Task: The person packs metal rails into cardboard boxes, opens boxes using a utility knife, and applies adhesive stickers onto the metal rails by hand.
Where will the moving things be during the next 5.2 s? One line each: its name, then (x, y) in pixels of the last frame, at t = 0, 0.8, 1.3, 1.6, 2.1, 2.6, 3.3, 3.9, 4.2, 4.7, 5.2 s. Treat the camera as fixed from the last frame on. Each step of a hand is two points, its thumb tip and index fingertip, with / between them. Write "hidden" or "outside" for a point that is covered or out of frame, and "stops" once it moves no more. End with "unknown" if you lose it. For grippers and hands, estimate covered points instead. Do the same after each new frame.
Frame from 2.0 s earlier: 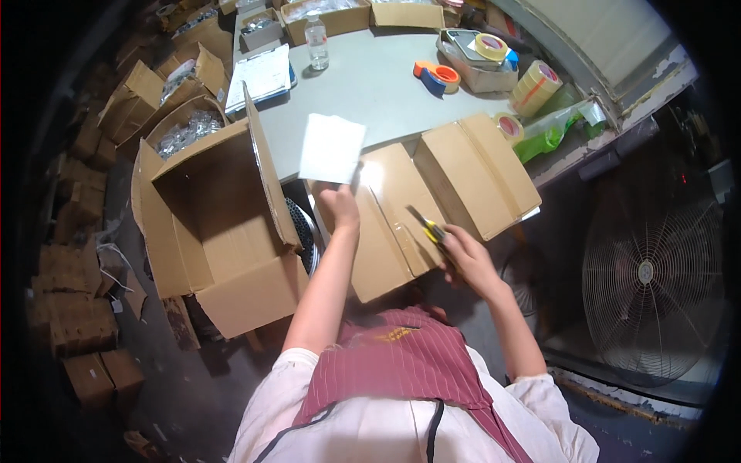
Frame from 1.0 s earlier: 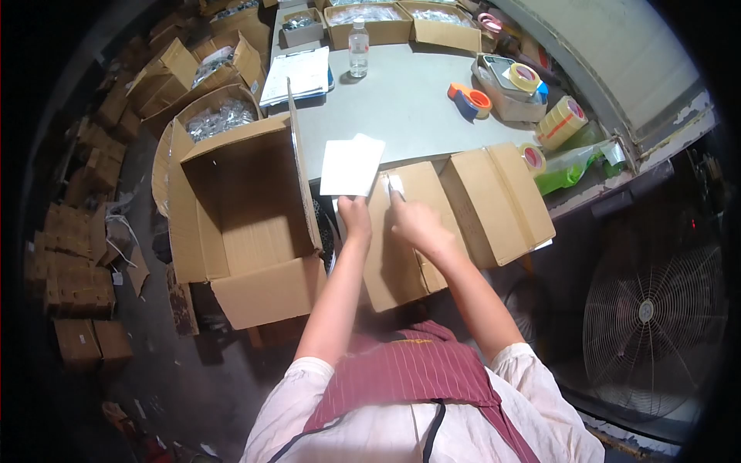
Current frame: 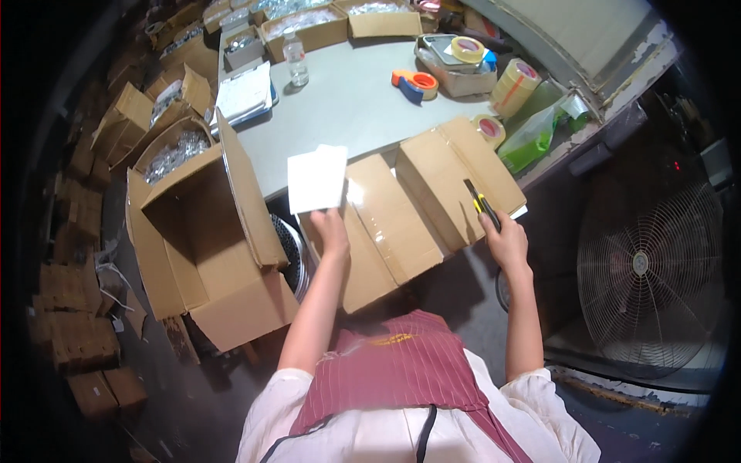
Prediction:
yellow and black utility knife: (482, 205) (412, 147) (363, 106) stops
white sticker sheet: (316, 179) (312, 269) (268, 306) (264, 299) (264, 276) (271, 269) (289, 246) (300, 234) (293, 239) stops
cardboard box of white rails: (373, 233) (373, 233) (373, 233) (373, 233) (373, 233) (352, 236) (357, 234) (369, 224) (360, 230) (362, 229) (354, 223)
left hand: (334, 196)/(331, 188) (335, 306)/(328, 292) (298, 331)/(268, 324) (297, 323)/(270, 313) (291, 308)/(265, 297) (292, 304)/(280, 287) (297, 281)/(293, 275) (309, 274)/(299, 265) (298, 275)/(272, 263) (301, 271)/(276, 259) (299, 275)/(278, 265)
right hand: (483, 218)/(491, 219) (418, 156)/(419, 165) (374, 109)/(368, 114) (362, 115)/(370, 91) (357, 259)/(373, 230) (319, 281)/(310, 263) (385, 252)/(370, 244) (447, 192)/(446, 174) (366, 221)/(356, 182) (371, 225)/(343, 185) (357, 158)/(357, 150)

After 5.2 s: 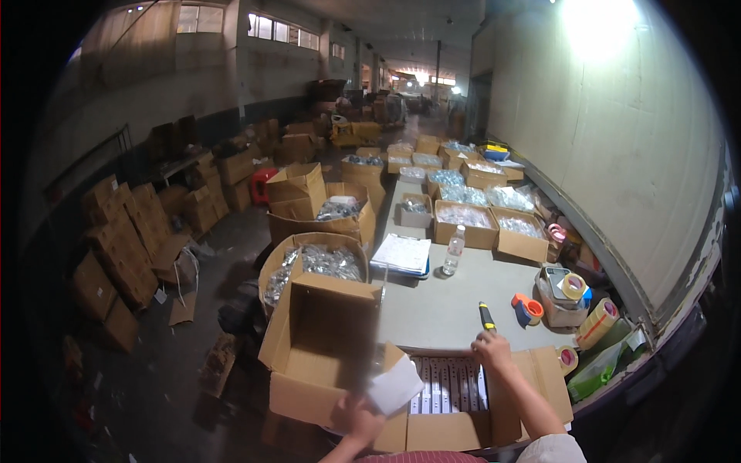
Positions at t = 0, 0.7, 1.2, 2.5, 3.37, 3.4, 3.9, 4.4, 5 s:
white sticker sheet: (395, 385) (398, 386) (407, 390) (396, 390) (403, 384) (405, 385) (396, 385) (363, 397) (347, 399)
cardboard box of white rails: (447, 396) (442, 394) (446, 392) (440, 401) (449, 400) (449, 400) (453, 381) stops
left hand: (379, 409)/(371, 393) (385, 416)/(372, 396) (391, 417)/(380, 392) (389, 412)/(375, 391) (392, 409)/(381, 391) (393, 409)/(383, 392) (387, 408)/(382, 391) (351, 427)/(349, 411) (328, 417)/(323, 404)
right hand: (471, 352)/(474, 346) (437, 349)/(450, 332) (442, 419)/(451, 420) (484, 425)/(493, 414) (510, 413)/(515, 399) (510, 411)/(515, 397) (504, 376)/(501, 372) outside (518, 404)/(514, 424)

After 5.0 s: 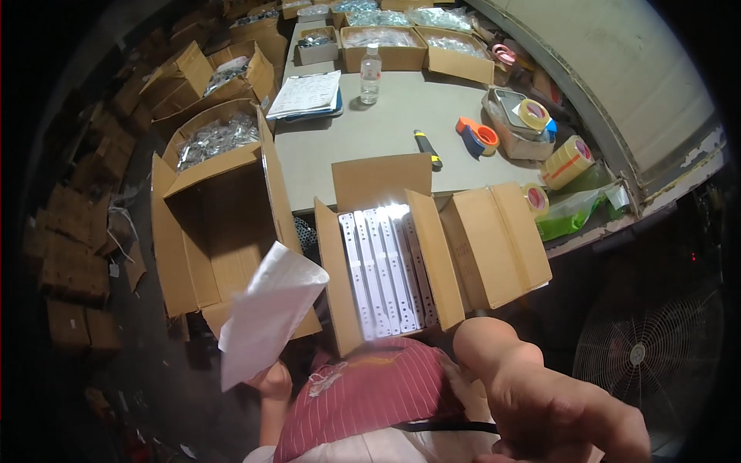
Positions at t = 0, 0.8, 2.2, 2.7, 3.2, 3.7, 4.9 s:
white sticker sheet: (269, 313) (322, 325) (319, 275) (349, 324) (352, 334) (351, 337) (361, 330)
left hand: (258, 345)/(245, 332) (271, 333)/(262, 323) (353, 339)/(331, 300) (341, 320)/(329, 296) (346, 326)/(338, 297) (333, 314)/(328, 302) (344, 304)/(339, 300)
right hand: (493, 451)/outside outside (344, 300)/(337, 261) (380, 326)/(356, 299) (364, 311)/(367, 295) (375, 307)/(381, 305) (401, 293)/(397, 283)

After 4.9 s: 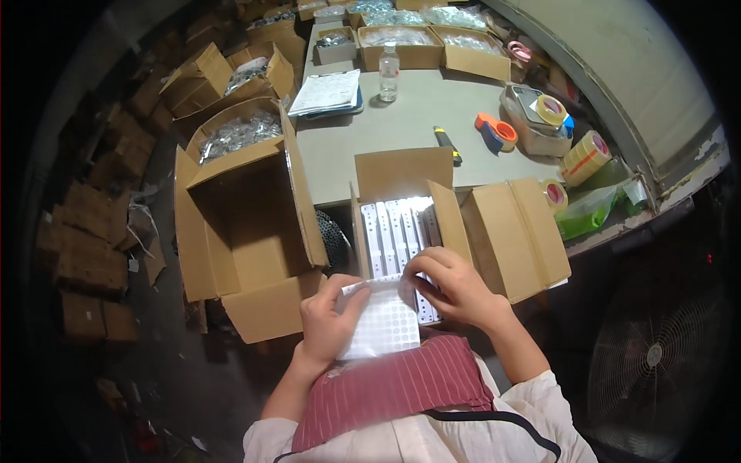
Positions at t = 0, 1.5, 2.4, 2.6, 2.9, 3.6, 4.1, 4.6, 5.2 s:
white sticker sheet: (380, 317) (298, 324) (321, 321) (334, 324) (346, 325) (333, 317) (339, 319) (344, 324) (362, 320)
left hand: (364, 292)/(360, 287) (270, 309)/(266, 305) (298, 302)/(292, 295) (317, 301)/(312, 294) (339, 297)/(332, 289) (313, 292)/(309, 288) (319, 294)/(315, 288) (325, 298)/(322, 294) (351, 290)/(345, 284)
right hand: (421, 282)/(416, 272) (392, 280)/(393, 276) (397, 276)/(402, 267) (397, 263)/(404, 258) (374, 290)/(370, 278) (467, 271)/(471, 270) (473, 265)/(472, 259) (459, 269)/(455, 262) (452, 262)/(456, 257)

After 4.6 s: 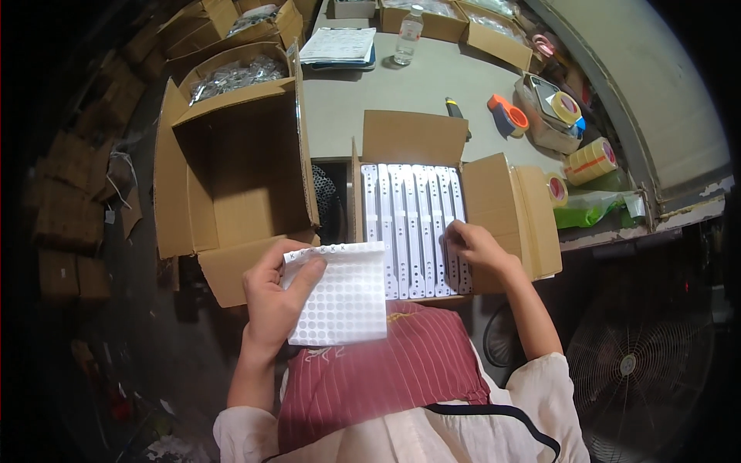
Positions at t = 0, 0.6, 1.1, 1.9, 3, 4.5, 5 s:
white sticker sheet: (339, 294) (359, 291) (381, 283) (360, 290) (376, 296) (299, 307) (292, 307)
left hand: (320, 263)/(316, 257) (350, 256)/(344, 248) (384, 245)/(375, 235) (351, 252)/(344, 244) (371, 253)/(367, 253) (252, 271)/(264, 262) (246, 270)/(258, 264)
right hand: (455, 246)/(452, 238) (450, 238)/(454, 233) (406, 246)/(405, 233) (446, 245)/(446, 240) (400, 245)/(399, 239) (417, 229)/(420, 223) (418, 245)/(412, 236)

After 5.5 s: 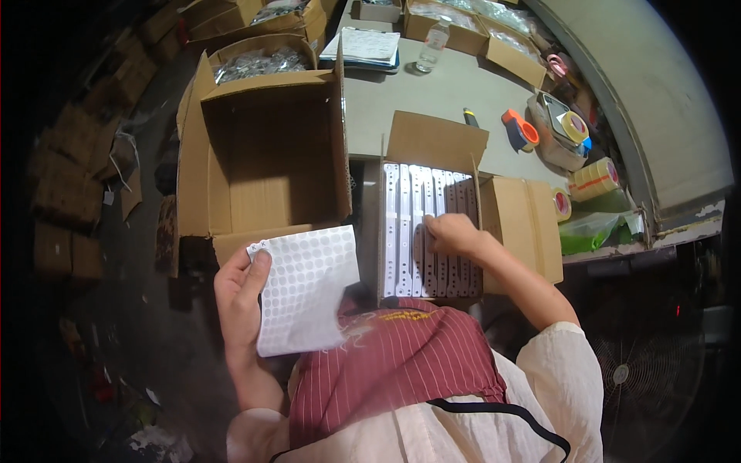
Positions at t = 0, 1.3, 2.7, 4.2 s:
white sticker sheet: (303, 289) (317, 301) (220, 302) (293, 291)
bundle of white metal rails: (473, 232) (473, 232) (472, 237) (314, 166)
left hand: (264, 251)/(277, 248) (373, 269)/(376, 262) (237, 253)/(246, 235) (280, 253)/(284, 244)
right hand: (434, 243)/(434, 229) (442, 276)/(462, 254) (451, 268)/(481, 251) (327, 157)/(326, 165)

